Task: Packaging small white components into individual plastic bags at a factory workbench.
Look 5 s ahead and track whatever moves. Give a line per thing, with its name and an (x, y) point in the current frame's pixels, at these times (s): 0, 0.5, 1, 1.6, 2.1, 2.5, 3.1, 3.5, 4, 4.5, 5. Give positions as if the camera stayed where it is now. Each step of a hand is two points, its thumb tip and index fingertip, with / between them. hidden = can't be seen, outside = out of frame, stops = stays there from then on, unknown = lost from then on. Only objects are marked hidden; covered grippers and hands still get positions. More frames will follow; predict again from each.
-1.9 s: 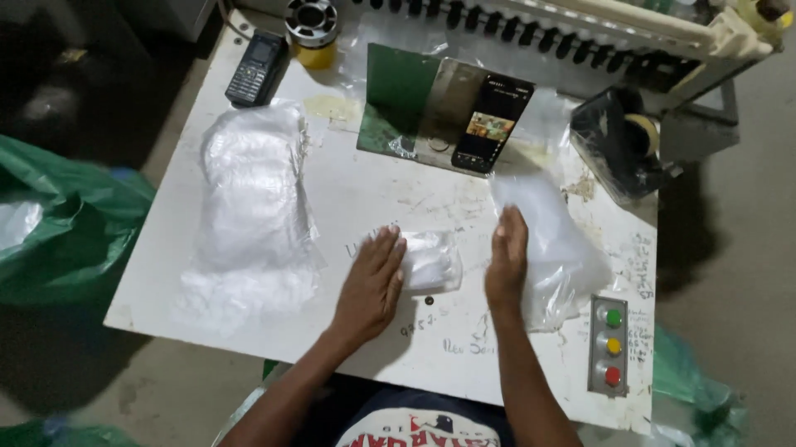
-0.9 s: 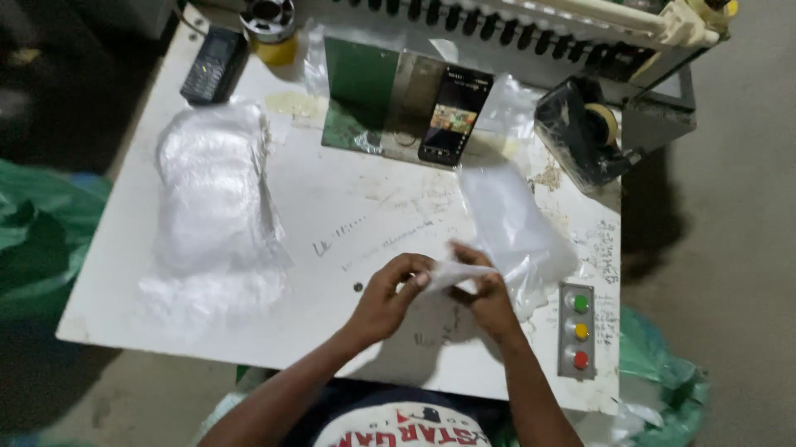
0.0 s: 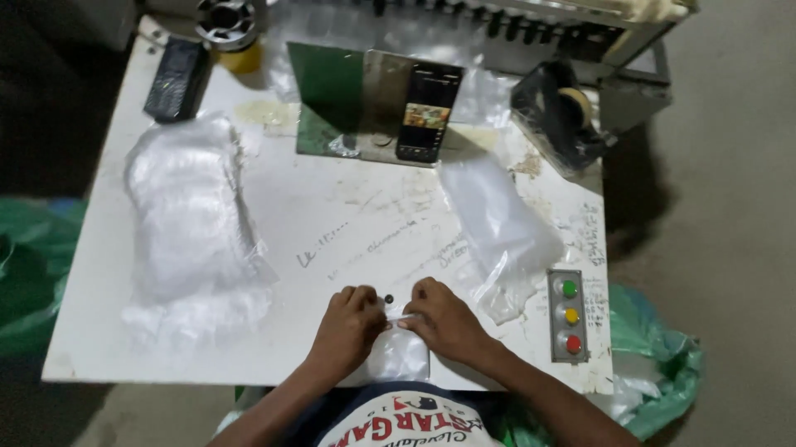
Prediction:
small packet of folded white bags: (398, 350) (378, 297) (369, 262) (404, 259) (321, 196) (310, 187) stops
bundle of white plastic bags: (498, 232) (498, 232) (498, 232) (498, 232) (492, 232) (482, 228) (416, 270) (452, 213) (409, 249) (394, 243) (416, 268)
left hand: (386, 323)/(383, 322) (367, 296)/(364, 297) (370, 277)/(368, 270) (409, 278)/(409, 280) (337, 237)/(311, 215) (474, 307)/(475, 301) (383, 245)/(370, 254) (425, 262)/(423, 235) (383, 265)/(379, 270) (359, 254)/(329, 245) (384, 274)/(373, 256)
right hand: (401, 323)/(406, 315) (543, 207)/(542, 187) (620, 131)/(619, 138) (410, 265)/(419, 283) (498, 212)/(532, 188) (483, 222)/(505, 206) (460, 262)/(447, 261) (442, 254)/(450, 225) (430, 295)/(449, 246) (397, 266)/(399, 241) (428, 279)/(427, 271)

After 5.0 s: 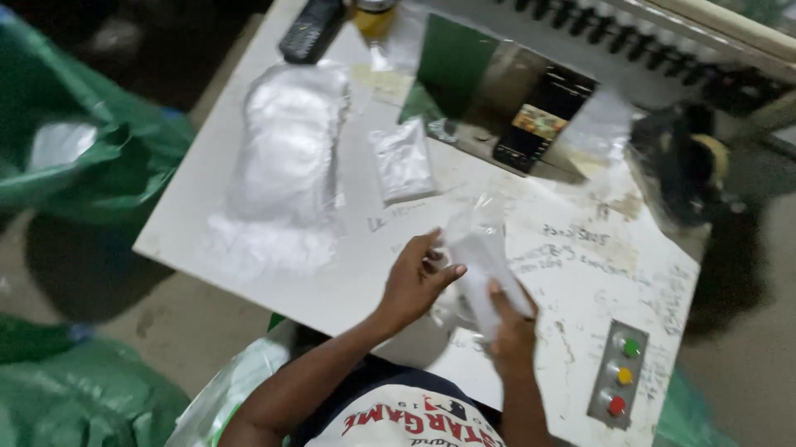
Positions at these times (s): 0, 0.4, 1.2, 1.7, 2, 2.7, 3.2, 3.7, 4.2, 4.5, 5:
bundle of white plastic bags: (483, 271) (530, 306) (517, 310) (490, 325) (549, 307) (517, 303) (511, 297) (527, 268) (505, 267) (506, 255) (483, 307)
clear plastic wrapper bag: hidden (241, 231) (473, 275) (454, 341) (491, 311) (500, 280) (485, 311) (514, 238) (490, 250) (502, 248) (482, 308)
left hand: (453, 264)/(446, 244) (257, 237)/(245, 234) (453, 264)/(462, 274) (464, 298)/(461, 287) (464, 277)/(466, 280) (473, 276)/(501, 263) (479, 296)/(468, 274) (514, 299)/(516, 300) (531, 321)/(532, 321) (515, 319)/(518, 316) (460, 331)/(474, 297)
right hand: (493, 284)/(493, 277) (523, 311)/(529, 284) (514, 338)/(519, 306) (493, 329)/(502, 297) (558, 318)/(566, 311) (508, 309)/(507, 281) (504, 299)/(512, 280) (512, 291)/(521, 281) (520, 307)/(517, 292) (505, 301)/(491, 291) (561, 290)/(566, 271)

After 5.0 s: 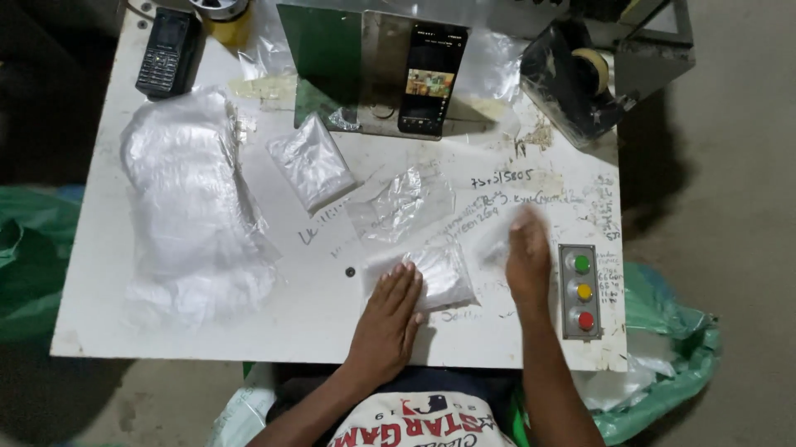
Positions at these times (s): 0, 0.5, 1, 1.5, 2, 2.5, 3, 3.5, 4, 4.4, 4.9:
small packet of folded white bags: (312, 163) (312, 163) (312, 163) (312, 163) (312, 163) (312, 163) (312, 163) (312, 163) (305, 167) (404, 196) (673, 386)
bundle of white plastic bags: (429, 278) (428, 262) (434, 306) (419, 322) (418, 333) (387, 261) (409, 257) (442, 266) (298, 154) (407, 186) (681, 381)
clear plastic wrapper bag: (433, 278) (428, 262) (434, 306) (419, 322) (418, 333) (387, 261) (409, 257) (442, 266) (298, 154) (407, 186) (681, 381)
left hand: (419, 308)/(422, 270) (413, 278)/(410, 241) (411, 274)/(415, 272) (413, 291)/(411, 283) (412, 311)/(407, 303) (385, 286)/(383, 277) (422, 283)/(418, 278) (429, 276)/(428, 282) (276, 217)/(259, 204) (375, 264)/(377, 248) (416, 222)/(405, 180)
right hand: (498, 234)/(498, 214) (452, 218)/(446, 182) (451, 313)/(451, 285) (433, 280)/(426, 276) (434, 308)/(439, 314) (632, 63)/(610, 95) (619, 156)/(617, 163) (433, 271)/(439, 268) (303, 172)/(321, 140) (415, 206)/(414, 186) (659, 405)/(685, 410)

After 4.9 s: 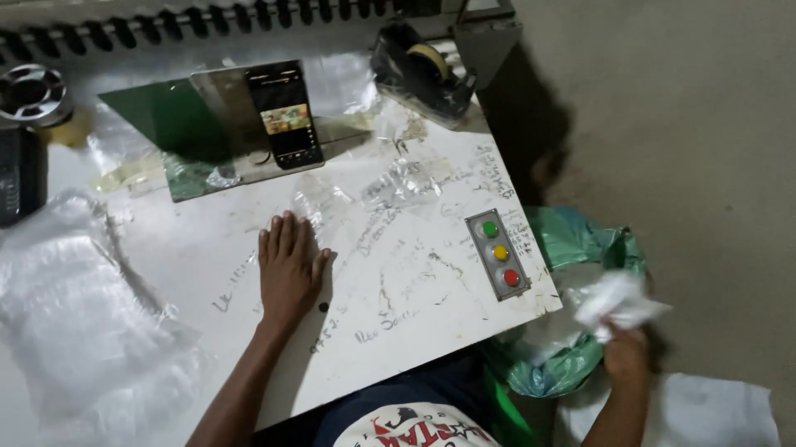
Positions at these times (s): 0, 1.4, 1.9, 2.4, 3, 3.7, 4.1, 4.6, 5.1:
bundle of white plastic bags: hidden hidden hidden hidden (152, 90) (184, 324) (292, 347) (338, 308) (303, 263)
bundle of white plastic bags: hidden hidden hidden hidden (305, 71) (408, 175) stops
left hand: (327, 251)/(303, 216) (219, 243)/(205, 238) (194, 253)/(218, 287) (44, 158)/(82, 200) (165, 123)/(138, 112) (179, 350)/(166, 334) (259, 354)/(255, 332) (304, 285)/(295, 293) (309, 296)/(309, 285)
right hand: (609, 327)/(631, 322) (412, 149)/(421, 140) (422, 138)/(406, 164) (370, 87)/(377, 106) (314, 91)/(323, 87) (300, 270)/(317, 188) (271, 285)/(264, 289) (321, 284)/(350, 262) (336, 297)/(332, 286)

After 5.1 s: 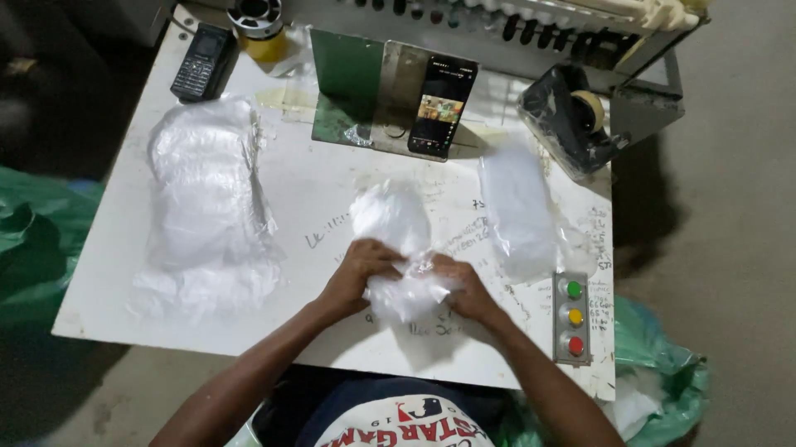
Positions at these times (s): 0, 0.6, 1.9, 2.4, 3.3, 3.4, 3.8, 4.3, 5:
bundle of white plastic bags: (400, 248) (397, 224) (453, 301) (482, 291) (434, 295) (464, 288) (460, 270) (450, 239) (379, 269)
clear plastic wrapper bag: hidden hidden (236, 282) (431, 272) (434, 274) (442, 295) (438, 250) (444, 230) (379, 269)
left hand: (391, 278)/(396, 270) (351, 220)/(324, 208) (241, 291)/(242, 286) (385, 250)/(415, 266) (417, 275)/(408, 275) (419, 276)/(406, 281) (425, 268)/(433, 261) (454, 282)/(457, 282) (369, 253)/(383, 228)
right hand: (418, 291)/(417, 280) (403, 249)/(403, 230) (454, 299)/(457, 281) (489, 309)/(483, 288) (441, 297)/(447, 286) (458, 288)/(465, 278) (465, 277)/(465, 263) (460, 267)/(456, 255) (395, 250)/(376, 253)

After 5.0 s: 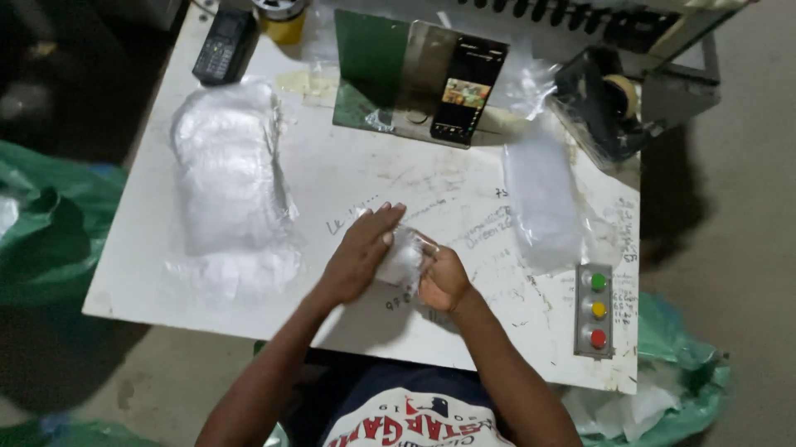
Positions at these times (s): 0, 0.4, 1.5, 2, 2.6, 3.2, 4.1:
bundle of white plastic bags: (400, 256) (415, 244) (381, 237) stops
bundle of white plastic bags: (545, 199) (545, 199) (534, 193) (525, 220) (497, 278) (501, 246) (496, 256)
clear plastic wrapper bag: (400, 256) (420, 244) (381, 237) stops
left hand: (392, 239)/(405, 215) (402, 236)/(402, 205) (461, 240)/(459, 237) (458, 206)/(458, 203) (504, 225)/(481, 235) (485, 269)/(478, 250) (492, 243)/(482, 249)
right hand: (416, 237)/(396, 239) (485, 198)/(517, 168) (538, 198)/(580, 174) (523, 227)/(535, 211) (538, 242)/(508, 253) (514, 285)/(512, 269) (480, 277)/(502, 254)

